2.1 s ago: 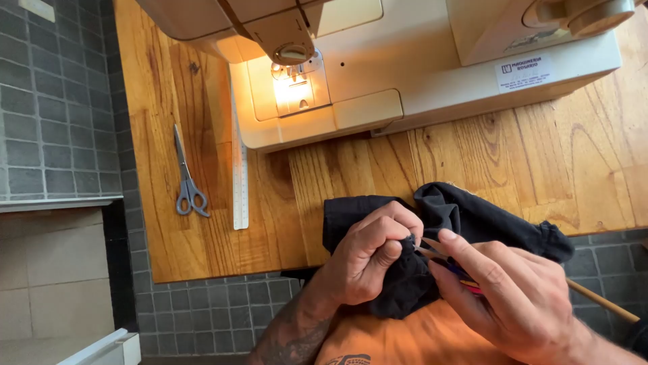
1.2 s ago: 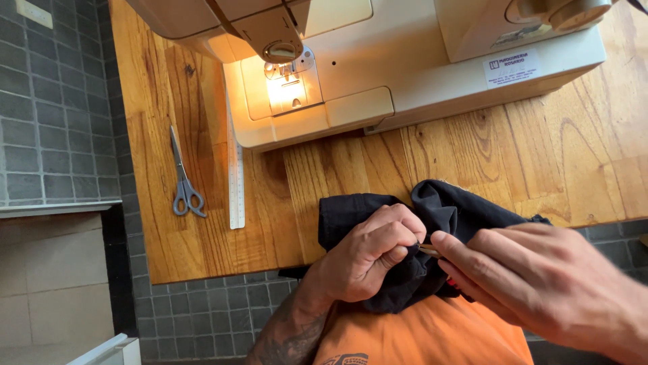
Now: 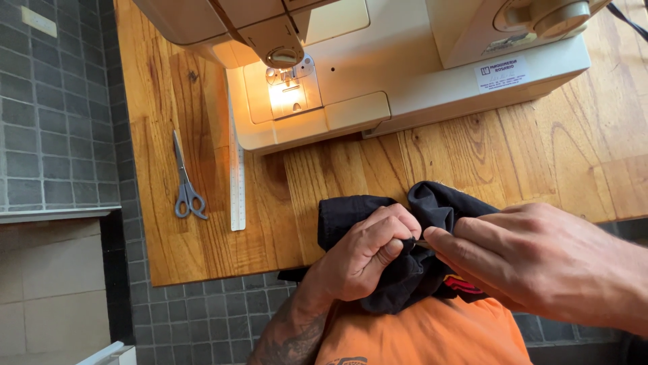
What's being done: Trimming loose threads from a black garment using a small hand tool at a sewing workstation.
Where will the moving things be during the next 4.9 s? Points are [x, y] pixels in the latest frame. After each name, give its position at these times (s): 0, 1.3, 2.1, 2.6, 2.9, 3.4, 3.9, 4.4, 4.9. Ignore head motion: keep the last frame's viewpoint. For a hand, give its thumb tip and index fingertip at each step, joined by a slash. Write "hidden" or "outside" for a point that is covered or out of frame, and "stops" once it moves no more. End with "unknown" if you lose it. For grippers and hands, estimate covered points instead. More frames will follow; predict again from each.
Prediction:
blue-handled thread snips: [428, 245] [477, 201] [446, 236] [438, 240] [437, 239] [425, 235] [425, 239] [427, 241] [422, 240]
left hand: [398, 243]/[410, 248] [387, 268]/[397, 265] [377, 239]/[390, 250] [377, 239]/[388, 250] [378, 239]/[389, 250] [380, 239]/[388, 250] [382, 243]/[390, 253] [383, 244]/[391, 256] [391, 249]/[398, 255]
right hand: [451, 267]/[429, 235] [446, 213]/[454, 221] [443, 241]/[444, 213] [438, 247]/[435, 216] [436, 246]/[436, 216] [438, 246]/[435, 225] [436, 250]/[434, 224] [439, 253]/[437, 225] [437, 254]/[431, 228]

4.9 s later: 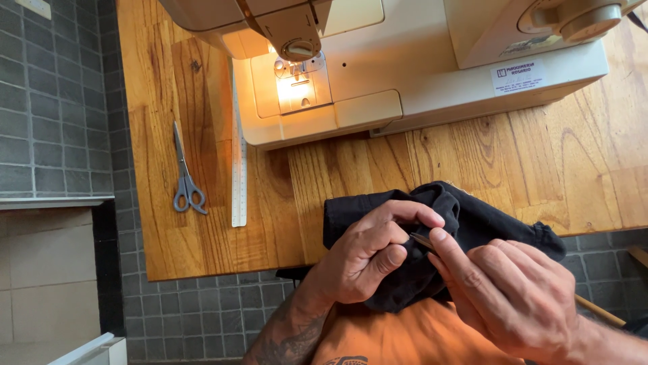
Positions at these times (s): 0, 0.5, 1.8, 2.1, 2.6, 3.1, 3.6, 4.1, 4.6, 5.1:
black garment with red patch: [418, 254] [420, 255] [423, 256] [423, 254] [423, 255] [423, 256] [427, 271] [433, 270] [443, 319] [415, 303]
blue-handled thread snips: [427, 244] [434, 244] [430, 248] [438, 245] [435, 249] [432, 248] [433, 252] [476, 219] outside [488, 360]
left hand: [398, 254]/[402, 259] [396, 253]/[403, 261] [394, 254]/[399, 263] [391, 253]/[401, 264] [390, 252]/[398, 263] [392, 253]/[402, 264] [408, 257]/[438, 244] [414, 270]/[411, 261] [436, 337]/[440, 302] [366, 330]/[385, 320]
right hand: [442, 259]/[437, 233] [458, 267]/[442, 227] [451, 257]/[440, 228] [459, 261]/[446, 228] [461, 263]/[445, 230] [483, 268]/[445, 233] [468, 261]/[439, 237] [441, 240]/[461, 235] outside/[513, 355] outside/[446, 353]

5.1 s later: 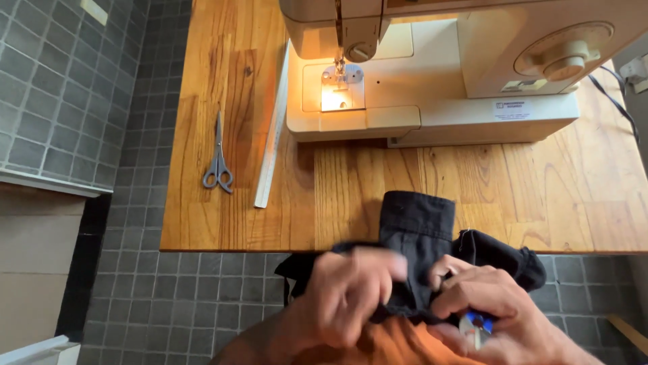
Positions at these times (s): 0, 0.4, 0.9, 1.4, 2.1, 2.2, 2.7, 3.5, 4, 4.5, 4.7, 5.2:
black garment with red patch: [417, 272] [407, 268] [413, 255] [415, 266] [432, 258] [432, 257] [436, 257] [426, 230] [420, 232] stops
blue-handled thread snips: [477, 325] [484, 322] [450, 276] [470, 251] [484, 200] [487, 201] [498, 196] [471, 234] [450, 221] [440, 221] stops
left hand: [376, 283]/[389, 288] [361, 211]/[381, 209] [428, 268]/[395, 244] [407, 255]/[397, 258] [403, 232]/[400, 241] [409, 240]/[402, 236] [423, 236]/[411, 244] [423, 198]/[419, 215] [424, 198]/[417, 213] [425, 210]/[419, 221] [425, 210]/[420, 220] [424, 209]/[408, 218]
right hand: [428, 329]/[440, 322] [428, 314]/[447, 309] [425, 273]/[428, 255] [438, 262]/[449, 267] [449, 220]/[465, 213] [451, 222]/[468, 216] [461, 214]/[473, 207] [460, 237]/[475, 210] [446, 230]/[456, 204] [467, 245]/[453, 211] [466, 238]/[453, 213] [468, 242]/[452, 205]

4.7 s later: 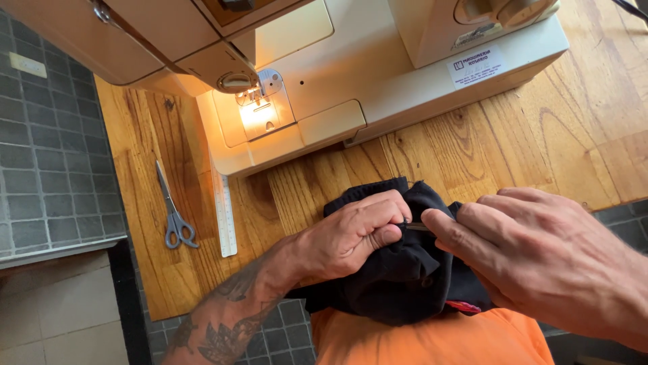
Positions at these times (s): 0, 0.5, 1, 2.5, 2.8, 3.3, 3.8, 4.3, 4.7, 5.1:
black garment with red patch: [403, 262] [402, 261] [401, 261] [398, 259] [399, 259] [399, 259] [426, 263] [431, 264] [434, 265] [423, 267]
blue-handled thread snips: [421, 227] [420, 226] [418, 228] [414, 226] [419, 232] [420, 228] [430, 190] [503, 190] [459, 176] [485, 209]
left hand: [397, 232]/[399, 234] [395, 231]/[384, 239] [397, 229]/[387, 235] [388, 220]/[385, 231] [386, 221]/[382, 232] [385, 222]/[384, 233] [388, 247]/[378, 240] [398, 267]/[397, 268] [385, 280]/[395, 277] [379, 266]/[391, 267]
right hand: [458, 241]/[436, 216] [460, 247]/[430, 212] [459, 245]/[431, 217] [446, 249]/[427, 215] [458, 255]/[432, 220] [455, 248]/[432, 219] [423, 209]/[408, 204] [478, 201]/[502, 196] [445, 190]/[467, 186] [470, 217]/[475, 185]

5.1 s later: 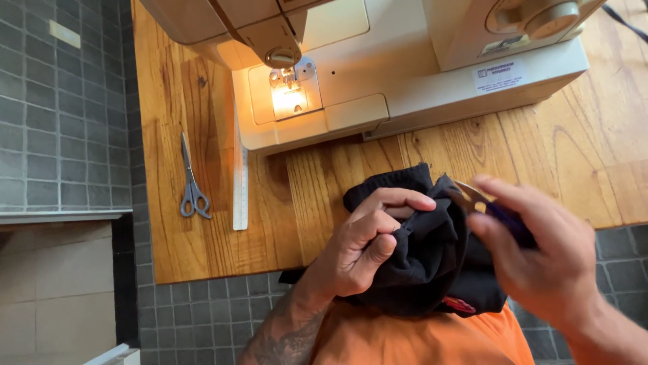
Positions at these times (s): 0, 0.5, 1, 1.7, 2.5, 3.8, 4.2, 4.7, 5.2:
blue-handled thread snips: [490, 210] [453, 253] [431, 240] [431, 243] [427, 236] [429, 239] [428, 239] [428, 238] [441, 240]
right hand: [475, 217]/[484, 187] [445, 257]/[454, 225] [437, 253]/[442, 229] [441, 255]/[441, 234] [459, 261]/[444, 231] [479, 269]/[444, 234] [471, 269]/[442, 235] [476, 265]/[443, 233] [471, 265]/[459, 229]

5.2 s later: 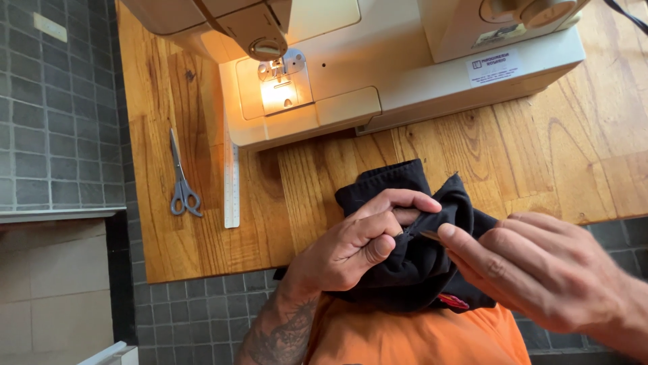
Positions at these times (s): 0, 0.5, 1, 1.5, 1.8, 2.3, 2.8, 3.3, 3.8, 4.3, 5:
blue-handled thread snips: [433, 236] [422, 239] [427, 239] [419, 242] [418, 243] [423, 245] [422, 247] [423, 247] [427, 249] [424, 252] [427, 256]
left hand: [385, 242]/[392, 256] [384, 245]/[393, 256] [385, 249]/[390, 259] [387, 253]/[396, 264] [389, 254]/[400, 264] [387, 257]/[394, 266] [389, 258]/[398, 268] [388, 260]/[395, 269] stops
right hand: [464, 261]/[452, 225] [447, 258]/[437, 229] [448, 255]/[439, 226] [461, 267]/[431, 237] [462, 269]/[431, 236] [475, 269]/[436, 235] [476, 272]/[435, 237] [476, 272]/[437, 237] [482, 275]/[441, 239] [474, 275]/[436, 243] [478, 289]/[439, 251]

